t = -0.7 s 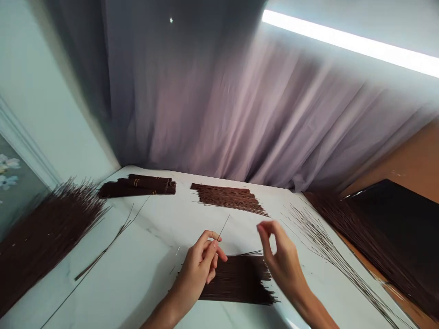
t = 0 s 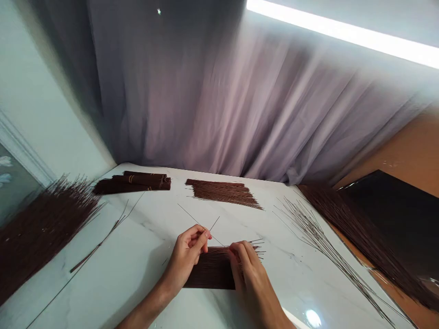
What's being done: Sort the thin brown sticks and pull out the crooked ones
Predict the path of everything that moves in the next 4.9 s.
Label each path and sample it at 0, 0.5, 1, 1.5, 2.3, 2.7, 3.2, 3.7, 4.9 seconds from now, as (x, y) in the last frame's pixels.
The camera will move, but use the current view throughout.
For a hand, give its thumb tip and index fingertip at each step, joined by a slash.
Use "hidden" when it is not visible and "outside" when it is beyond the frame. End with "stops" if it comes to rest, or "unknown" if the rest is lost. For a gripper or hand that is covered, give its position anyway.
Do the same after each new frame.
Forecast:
thin brown stick: (209, 230) (213, 233) (214, 233) (222, 243) (229, 243) (225, 239) hidden hidden (232, 244)
thin brown stick: (201, 225) (200, 225) (201, 225) (208, 229) (206, 231) (213, 229) (223, 237) (216, 237) (210, 232)
left hand: (210, 230)/(211, 240) (213, 232)/(214, 247) (213, 232)/(213, 247) (224, 244)/(221, 262) (221, 245)/(221, 263) (223, 242)/(218, 262) (236, 267)/(226, 287) (233, 264)/(228, 282) (224, 246)/(224, 264)
right hand: (232, 254)/(227, 256) (237, 253)/(230, 255) (235, 254)/(228, 258) (246, 270)/(243, 287) (236, 255)/(237, 266) (253, 257)/(243, 260) (255, 253)/(242, 254) (246, 248)/(240, 257) (246, 260)/(241, 267)

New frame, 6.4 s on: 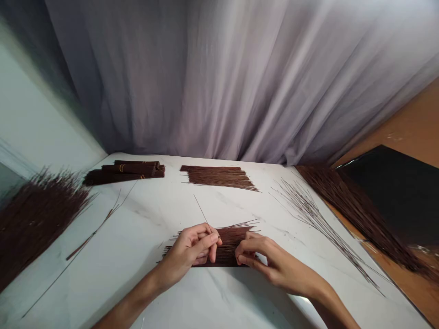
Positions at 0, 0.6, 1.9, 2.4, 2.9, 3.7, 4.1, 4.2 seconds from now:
left hand: (219, 233)/(218, 247) (218, 234)/(217, 250) (216, 227)/(213, 236) (224, 237)/(219, 249) (222, 236)/(217, 248) (220, 233)/(217, 247) (217, 231)/(214, 245) (217, 232)/(214, 244)
right hand: (241, 258)/(241, 266) (228, 246)/(229, 257) (245, 246)/(241, 254) (253, 228)/(248, 233) (272, 215)/(263, 206) (244, 224)/(235, 230) (263, 231)/(258, 236) (263, 232)/(260, 241)

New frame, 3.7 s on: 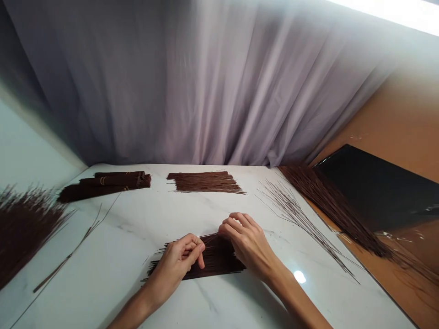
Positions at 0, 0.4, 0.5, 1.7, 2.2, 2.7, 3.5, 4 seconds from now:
left hand: (207, 241)/(204, 255) (203, 239)/(201, 254) (203, 240)/(201, 253) (212, 235)/(215, 242) (205, 237)/(207, 244) (199, 233)/(203, 242) (193, 236)/(200, 241) (183, 241)/(198, 240)
right hand: (230, 229)/(222, 236) (248, 234)/(244, 240) (248, 235)/(246, 244) (222, 237)/(221, 254) (296, 217)/(297, 222) (252, 199)/(252, 196) (220, 188)/(221, 187) (242, 197)/(238, 197)

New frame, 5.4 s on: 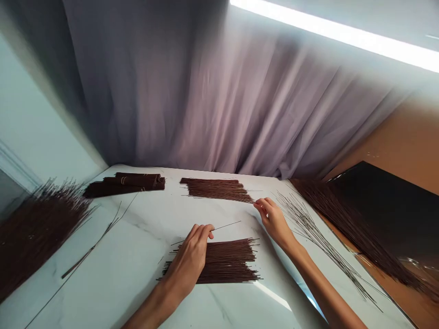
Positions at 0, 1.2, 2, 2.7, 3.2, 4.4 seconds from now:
thin brown stick: (219, 228) (210, 221) hidden hidden hidden hidden
thin brown stick: hidden hidden (210, 223) (219, 218) (215, 222) (225, 206)
left hand: (202, 237)/(217, 238) (201, 232)/(209, 234) (205, 228)/(219, 227) (212, 210)/(219, 208) (209, 215)/(218, 209) (205, 215)/(207, 222)
right hand: (257, 204)/(254, 208) (235, 192)/(234, 194) (240, 214)/(237, 219) (239, 222)/(238, 231) (249, 237)/(235, 241) (241, 207)/(239, 204)

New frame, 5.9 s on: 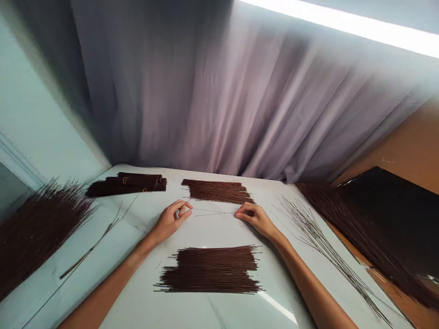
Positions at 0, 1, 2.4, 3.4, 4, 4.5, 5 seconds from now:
thin brown stick: hidden (180, 198) (222, 233) (220, 229) hidden hidden hidden
thin brown stick: (214, 211) (227, 214) (228, 227) (210, 223) (219, 237) (223, 241) (217, 243)
wavy thin brown stick: (206, 215) (212, 216) (224, 211) stops
left hand: (191, 210)/(187, 215) (189, 213)/(175, 212) (220, 239)/(220, 258) (220, 229)/(219, 247) (238, 268)/(228, 292) (239, 266)/(231, 294) (235, 264)/(225, 290)
right hand: (236, 214)/(237, 216) (245, 215)/(247, 219) (247, 250)/(237, 245) (241, 262)/(234, 260) (241, 257)/(239, 274) (253, 294)/(246, 305) (247, 293)/(244, 302)

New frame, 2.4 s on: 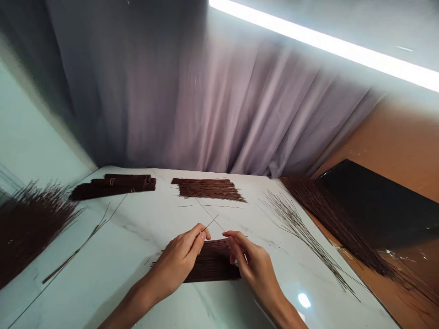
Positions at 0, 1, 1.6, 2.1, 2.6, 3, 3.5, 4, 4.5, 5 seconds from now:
thin brown stick: (208, 225) (206, 221) hidden hidden hidden (212, 238) (211, 239) hidden hidden hidden
thin brown stick: (214, 219) (197, 217) (205, 228) (208, 231) (202, 234) (199, 225) (197, 224) (199, 228) (207, 233) hidden
left hand: (205, 230)/(206, 248) (206, 222)/(206, 239) (221, 254)/(212, 276) (222, 252)/(215, 278) (218, 251)/(209, 276) (213, 239)/(207, 261) (213, 241)/(212, 253) (213, 246)/(211, 257) (218, 258)/(215, 268) (210, 246)/(208, 257)
right hand: (231, 239)/(223, 236) (227, 250)/(220, 250) (225, 245)/(224, 261) (236, 278)/(230, 288) (232, 277)/(229, 286) (234, 270)/(230, 282) (229, 267)/(226, 280) (241, 253)/(237, 262) (248, 249)/(237, 241) (235, 233)/(223, 237)

